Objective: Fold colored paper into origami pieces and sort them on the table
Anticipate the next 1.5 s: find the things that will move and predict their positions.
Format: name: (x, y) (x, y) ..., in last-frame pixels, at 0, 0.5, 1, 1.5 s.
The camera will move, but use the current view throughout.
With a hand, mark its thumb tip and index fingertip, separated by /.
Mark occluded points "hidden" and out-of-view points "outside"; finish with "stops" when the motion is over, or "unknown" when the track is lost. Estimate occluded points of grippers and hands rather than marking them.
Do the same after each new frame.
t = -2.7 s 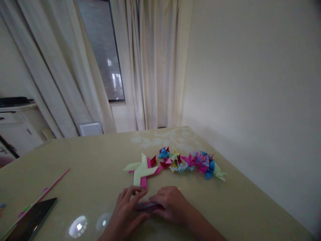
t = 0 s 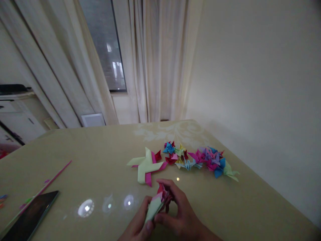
stack of folded colored papers: (157, 204) (163, 203) (161, 202) (152, 194)
right hand: (155, 219)/(158, 183) (157, 218)/(156, 185) (159, 219)/(160, 179) (155, 198)/(155, 186)

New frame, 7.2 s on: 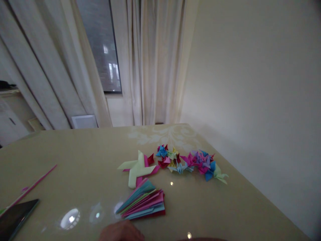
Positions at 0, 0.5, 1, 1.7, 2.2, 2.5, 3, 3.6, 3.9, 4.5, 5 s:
stack of folded colored papers: (144, 202) (146, 195) (153, 194) (157, 197) (157, 196) (158, 186) (159, 182) (160, 184) (156, 184) (157, 191) hidden
pale green paper pinwheel: (137, 168) (137, 168) (137, 168) (109, 178) (111, 179) (111, 179) (111, 179) (111, 179) (112, 177) (133, 183) (144, 194)
magenta paper pinwheel: (143, 174) (143, 174) (143, 174) (111, 190) (111, 196) (111, 196) (111, 196) (111, 196) (125, 171) (131, 205) (153, 206)
red paper plane: hidden hidden hidden hidden hidden (171, 221) (171, 221) (171, 221) (171, 221) (175, 205) hidden
light blue paper plane: hidden hidden hidden hidden hidden hidden hidden (140, 172) (131, 174) (141, 180) (154, 192)

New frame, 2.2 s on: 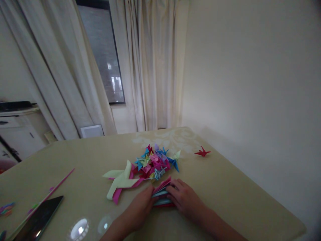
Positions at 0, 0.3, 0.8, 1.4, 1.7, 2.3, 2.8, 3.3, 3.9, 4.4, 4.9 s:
stack of folded colored papers: (162, 194) (162, 184) (162, 179) (163, 181) (160, 181) (162, 188) hidden hidden hidden hidden hidden
pale green paper pinwheel: (121, 179) (121, 179) (121, 179) (121, 179) (122, 177) (140, 182) (150, 191) (164, 199) (181, 191) (141, 157) (141, 157)
magenta paper pinwheel: (124, 187) (124, 187) (124, 187) (124, 187) (133, 168) (139, 197) (158, 198) (151, 187) (163, 180) hidden hidden
red paper plane: hidden (174, 207) (174, 207) (174, 207) (174, 207) (178, 197) hidden hidden hidden hidden hidden
light blue paper plane: hidden hidden hidden (145, 169) (138, 172) (146, 177) (159, 188) (186, 205) (196, 207) (188, 184) (181, 165)
left hand: (155, 198)/(159, 195) (152, 186)/(157, 188) (149, 182)/(149, 182) (137, 178)/(137, 181) (128, 177)/(128, 170) (138, 183)/(139, 175) (151, 199)/(149, 179) (160, 221)/(159, 185) (181, 208)/(190, 197) (163, 175)/(161, 165) (133, 177)/(130, 167)
right hand: (169, 197)/(165, 191) (179, 187)/(168, 173) (168, 175)/(167, 175) (165, 169)/(166, 169) (167, 169)/(167, 166) (187, 206)/(181, 194) (170, 167)/(170, 158) (190, 146)/(194, 142) (159, 145)/(160, 142) (169, 155)/(170, 147) (159, 174)/(157, 160)

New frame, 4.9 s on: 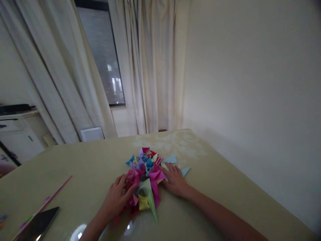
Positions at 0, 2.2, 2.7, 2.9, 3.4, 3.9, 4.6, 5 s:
pale green paper pinwheel: (142, 164) (142, 164) (142, 164) (142, 164) (142, 164) (136, 163) (131, 160) (131, 160)
magenta paper pinwheel: hidden (136, 181) (127, 185) (127, 185) (127, 185) (134, 184) (150, 179) (152, 180)
light blue paper plane: (185, 171) hidden (157, 159) (157, 159) (157, 159) hidden hidden hidden
blue paper boat: hidden (101, 164) (101, 164) (100, 168) (100, 176) (79, 198) stops
left hand: (133, 185)/(130, 174) (164, 211)/(165, 187) (120, 146)/(121, 145) unknown
right hand: (160, 181)/(159, 166) (119, 167)/(123, 167) (162, 199)/(161, 174) (158, 211)/(155, 183) (158, 214)/(150, 192) (146, 167)/(149, 160) (153, 190)/(156, 187) (154, 169)/(152, 168)

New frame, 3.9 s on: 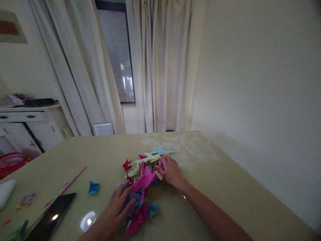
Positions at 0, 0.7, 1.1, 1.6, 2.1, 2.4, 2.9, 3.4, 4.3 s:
magenta paper pinwheel: (144, 181) (160, 178) (165, 179) stops
pink paper plane: hidden hidden hidden (150, 167) (149, 159) (149, 161) (154, 167) (154, 170) (149, 162)
pink paper plane: hidden hidden hidden hidden (160, 165) (156, 172) stops
lavender folded paper: hidden hidden hidden hidden hidden hidden (157, 170) (163, 168) (166, 161)
left hand: (132, 200)/(135, 186) (139, 173)/(141, 177) (134, 180)/(138, 181) (149, 163)/(151, 162) (147, 159)/(147, 161) (148, 158)/(147, 158) (151, 164)/(151, 165) (151, 166)/(152, 166) (152, 163)/(146, 164)
right hand: (155, 166)/(157, 159) (162, 189)/(164, 187) (165, 169)/(163, 168) (158, 160)/(161, 147) (166, 159)/(164, 151) (164, 156)/(164, 149) (160, 160)/(161, 162) (163, 157)/(161, 159) (170, 151)/(168, 147)

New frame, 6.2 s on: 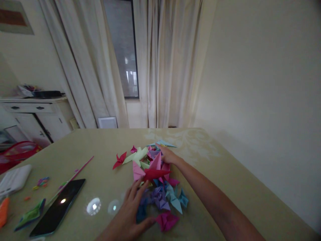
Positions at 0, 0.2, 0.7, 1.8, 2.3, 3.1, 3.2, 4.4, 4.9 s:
red paper plane: (155, 174) (170, 180) (166, 153) stops
pink paper plane: (138, 171) (128, 181) (128, 181) (137, 206) (132, 202) stops
pink paper plane: (156, 163) (158, 168) (175, 156) (155, 152) (149, 145) stops
lavender folded paper: (158, 158) (150, 162) hidden (147, 166) stops
light blue paper crane: (177, 199) (186, 200) hidden hidden hidden hidden (168, 174) (168, 174) (186, 173)
left hand: (148, 214)/(147, 181) (163, 214)/(169, 185) (161, 163)/(157, 150) (173, 217)/(180, 196) (171, 183)/(173, 165) (162, 189)/(161, 173) (156, 189)/(156, 176) (161, 179)/(166, 170) (168, 191)/(177, 182)
right hand: (155, 157)/(154, 144) (153, 152)/(151, 141) outside/(167, 202) (157, 159)/(156, 149) (183, 179)/(182, 165) (167, 164)/(164, 156) (172, 175)/(171, 165) (179, 172)/(176, 164) (190, 177)/(186, 177)

